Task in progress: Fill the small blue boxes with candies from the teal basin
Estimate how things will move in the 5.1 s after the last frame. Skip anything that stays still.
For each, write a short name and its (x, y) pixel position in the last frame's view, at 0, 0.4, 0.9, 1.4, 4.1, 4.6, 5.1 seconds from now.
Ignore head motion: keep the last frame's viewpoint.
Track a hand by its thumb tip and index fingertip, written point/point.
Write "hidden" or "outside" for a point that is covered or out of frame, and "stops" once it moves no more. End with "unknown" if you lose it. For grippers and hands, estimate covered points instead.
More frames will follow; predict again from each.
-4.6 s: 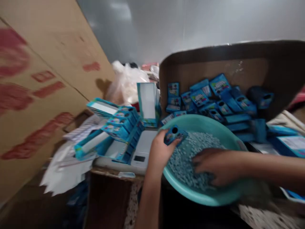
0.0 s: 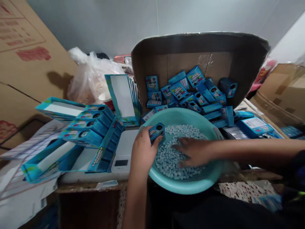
small blue candy box: (157, 132) (157, 132) (156, 132) (163, 139) (160, 141) (159, 142) (158, 143)
handful of pale blue candies: hidden hidden (169, 157) (172, 124) hidden hidden hidden
left hand: (158, 136)/(152, 127) (159, 136)/(153, 127) (157, 137)/(151, 128) (166, 143)/(164, 132) (165, 148)/(161, 136) unknown
right hand: (175, 162)/(171, 146) (157, 171)/(159, 158) (158, 150)/(160, 150) (167, 115)/(170, 117) unknown

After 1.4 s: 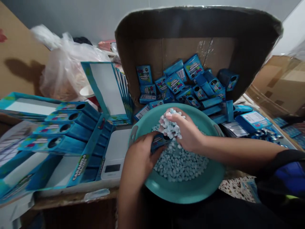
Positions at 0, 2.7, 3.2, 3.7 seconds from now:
small blue candy box: (160, 141) (156, 145) (155, 146) (154, 147)
left hand: (163, 146)/(160, 133) (163, 153)/(157, 138) unknown

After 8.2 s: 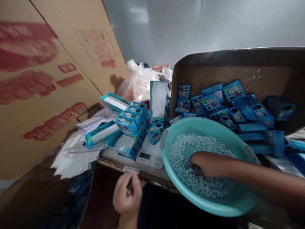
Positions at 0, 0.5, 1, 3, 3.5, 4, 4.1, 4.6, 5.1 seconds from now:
small blue candy box: (155, 132) (155, 132) (155, 132) (170, 151) (151, 131) (155, 135) stops
left hand: (135, 177)/(134, 174) (140, 191)/(139, 185) (135, 202)/(137, 206) (173, 153)/(161, 140) (175, 180)/(175, 173) (200, 201)/(198, 195) (199, 203)/(200, 195) (202, 204)/(199, 198) (195, 201)/(192, 196)
right hand: (199, 177)/(193, 175) (194, 147)/(194, 148) (191, 144)/(190, 138) unknown

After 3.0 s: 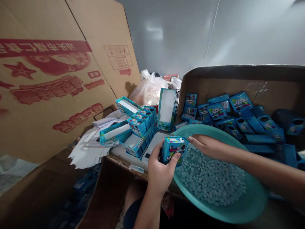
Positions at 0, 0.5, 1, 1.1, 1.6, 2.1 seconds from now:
small blue candy box: (174, 150) (158, 131) (161, 135) stops
left hand: (177, 152)/(167, 140) (177, 177)/(178, 170) (201, 201)/(199, 196) (200, 202)/(201, 196) (202, 203)/(199, 199) (196, 200)/(193, 196)

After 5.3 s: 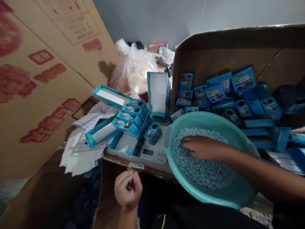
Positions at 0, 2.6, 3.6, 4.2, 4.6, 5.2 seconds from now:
small blue candy box: (153, 133) (116, 137) (119, 132) stops
left hand: (136, 172)/(133, 173) (129, 141)/(108, 136) (193, 127)/(182, 118) (193, 126)/(182, 118) (190, 125)/(179, 118) (192, 131)/(184, 123)

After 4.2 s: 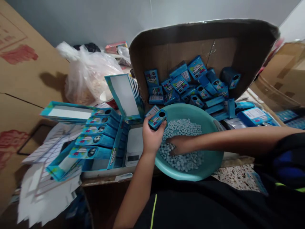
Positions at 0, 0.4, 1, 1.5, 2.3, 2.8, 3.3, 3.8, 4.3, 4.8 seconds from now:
small blue candy box: (157, 120) (153, 120) (160, 123) (164, 124) (181, 135) (173, 132) (169, 133) (168, 130) stops
handful of pale blue candies: hidden hidden hidden (177, 146) (181, 121) (178, 124) (171, 127) (180, 123) (183, 121) (182, 123)
left hand: (166, 121)/(155, 117) (162, 121)/(152, 118) (167, 125)/(159, 121) (167, 128)/(162, 121) (182, 144)/(179, 131) (178, 137)/(175, 126) (177, 135)/(175, 126) (173, 133)/(171, 123) stops
right hand: (171, 155)/(167, 145) (182, 163)/(158, 147) (179, 160)/(163, 154) (178, 156)/(176, 152) (173, 120)/(177, 118) (175, 108)/(179, 117) (170, 128)/(171, 132) (171, 126)/(169, 127) (176, 124)/(170, 121) (174, 126)/(172, 128)

